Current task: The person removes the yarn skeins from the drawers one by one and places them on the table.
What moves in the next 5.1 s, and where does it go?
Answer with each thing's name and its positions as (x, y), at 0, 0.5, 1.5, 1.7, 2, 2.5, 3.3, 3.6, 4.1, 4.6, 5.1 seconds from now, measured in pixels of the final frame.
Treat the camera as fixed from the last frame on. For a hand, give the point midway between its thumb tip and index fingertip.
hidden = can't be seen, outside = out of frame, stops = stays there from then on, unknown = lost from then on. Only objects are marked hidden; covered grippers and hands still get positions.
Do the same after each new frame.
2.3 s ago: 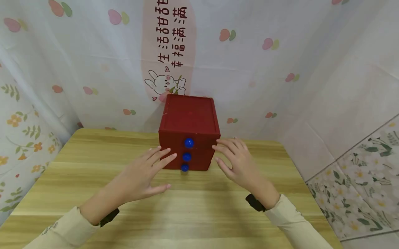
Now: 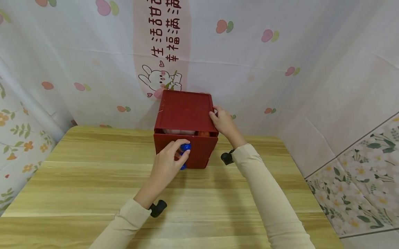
red top drawer with blue knob: (186, 143) (185, 151) (184, 168) (184, 172) stops
white yarn skein: (179, 132) (178, 137) (177, 151) (177, 155) (177, 155) (177, 155) (177, 155) (177, 155) (178, 156) (178, 154) (178, 145)
orange yarn skein: (204, 133) (204, 139) (206, 148) (206, 153) stops
left hand: (191, 149) (191, 158) (190, 179) (189, 183) (188, 186) (182, 178) (178, 146) (176, 153) (178, 158) (180, 156) (179, 147)

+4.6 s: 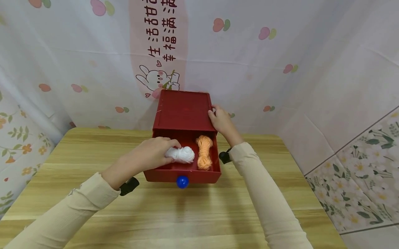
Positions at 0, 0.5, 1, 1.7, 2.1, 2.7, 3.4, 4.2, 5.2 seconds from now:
white yarn skein: (176, 154) (176, 145) (149, 134) (134, 152) (136, 165) (138, 175) stops
left hand: (179, 156) (177, 147) (148, 135) (133, 153) (135, 164) (137, 174) (135, 171) (140, 145) (199, 154)

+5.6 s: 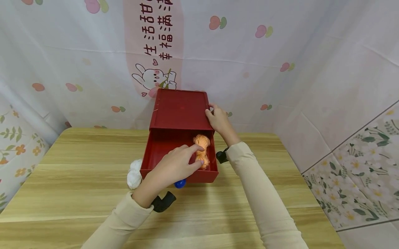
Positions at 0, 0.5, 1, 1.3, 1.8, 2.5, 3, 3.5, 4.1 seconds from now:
orange yarn skein: (201, 151) (202, 151) (202, 154) (202, 149) (198, 144) (150, 138) (124, 150) (116, 166) (122, 171)
left hand: (206, 157) (212, 158) (210, 162) (209, 157) (206, 150) (155, 144) (129, 155) (122, 169) (127, 176)

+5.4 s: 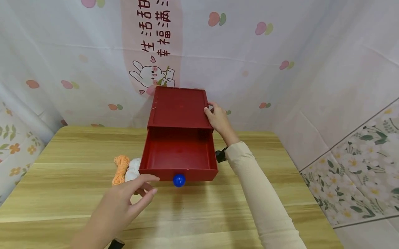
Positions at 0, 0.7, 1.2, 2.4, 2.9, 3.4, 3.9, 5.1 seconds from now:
red top drawer with blue knob: (179, 172) (179, 172) (180, 161) (180, 136) stops
left hand: (159, 189) (184, 184) (186, 172) (185, 141) (184, 141) (182, 155) (184, 153) (184, 158)

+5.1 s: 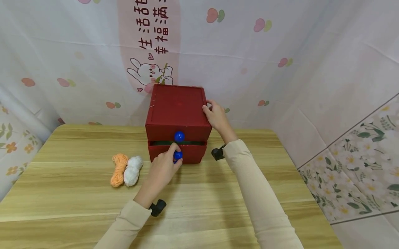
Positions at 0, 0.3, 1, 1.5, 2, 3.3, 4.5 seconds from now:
red middle drawer with blue knob: (178, 152) (178, 157) (178, 168) (177, 175) stops
green yarn skein: (165, 143) (165, 147) (165, 157) (165, 163) (165, 163) (167, 163) (154, 153)
left hand: (183, 156) (183, 163) (183, 177) (183, 185) (180, 184) (174, 168) (160, 148)

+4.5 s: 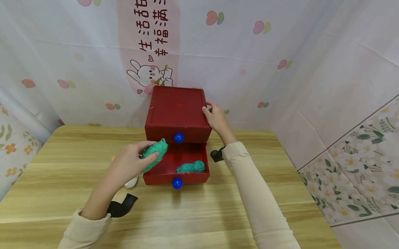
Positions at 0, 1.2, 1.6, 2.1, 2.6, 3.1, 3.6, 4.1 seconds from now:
green yarn skein: (153, 155) (103, 171) (106, 173) stops
left hand: (159, 150) (104, 162) (106, 164) (107, 163) (108, 157) (145, 151) (184, 163) (191, 165)

